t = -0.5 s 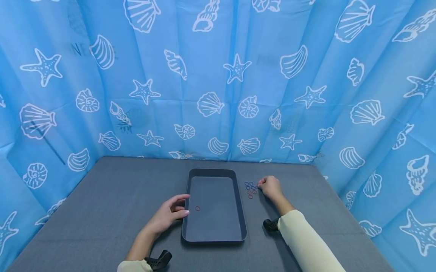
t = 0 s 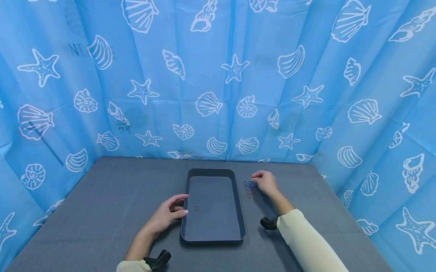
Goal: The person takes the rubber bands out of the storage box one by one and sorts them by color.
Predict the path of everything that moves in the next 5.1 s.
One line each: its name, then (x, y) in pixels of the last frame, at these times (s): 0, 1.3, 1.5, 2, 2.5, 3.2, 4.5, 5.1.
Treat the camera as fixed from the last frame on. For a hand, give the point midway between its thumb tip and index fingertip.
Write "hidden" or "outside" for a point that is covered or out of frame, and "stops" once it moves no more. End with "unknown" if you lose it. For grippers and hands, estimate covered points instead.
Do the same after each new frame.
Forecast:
small red rubber band: (196, 208) (196, 208) (196, 208) (196, 208) (196, 208) (197, 208) (207, 195) (225, 188)
right hand: (257, 179) (216, 183) (209, 189) (200, 204) (199, 208) (202, 208) (211, 193) (229, 186)

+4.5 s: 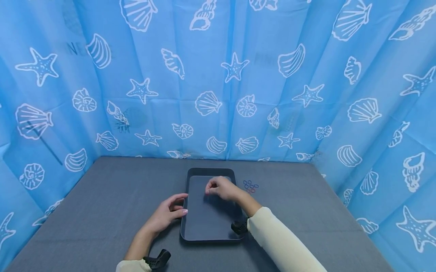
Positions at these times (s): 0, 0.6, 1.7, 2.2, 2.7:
small red rubber band: (206, 194) (224, 187) (252, 195) stops
right hand: (211, 192) (228, 185) (258, 194) stops

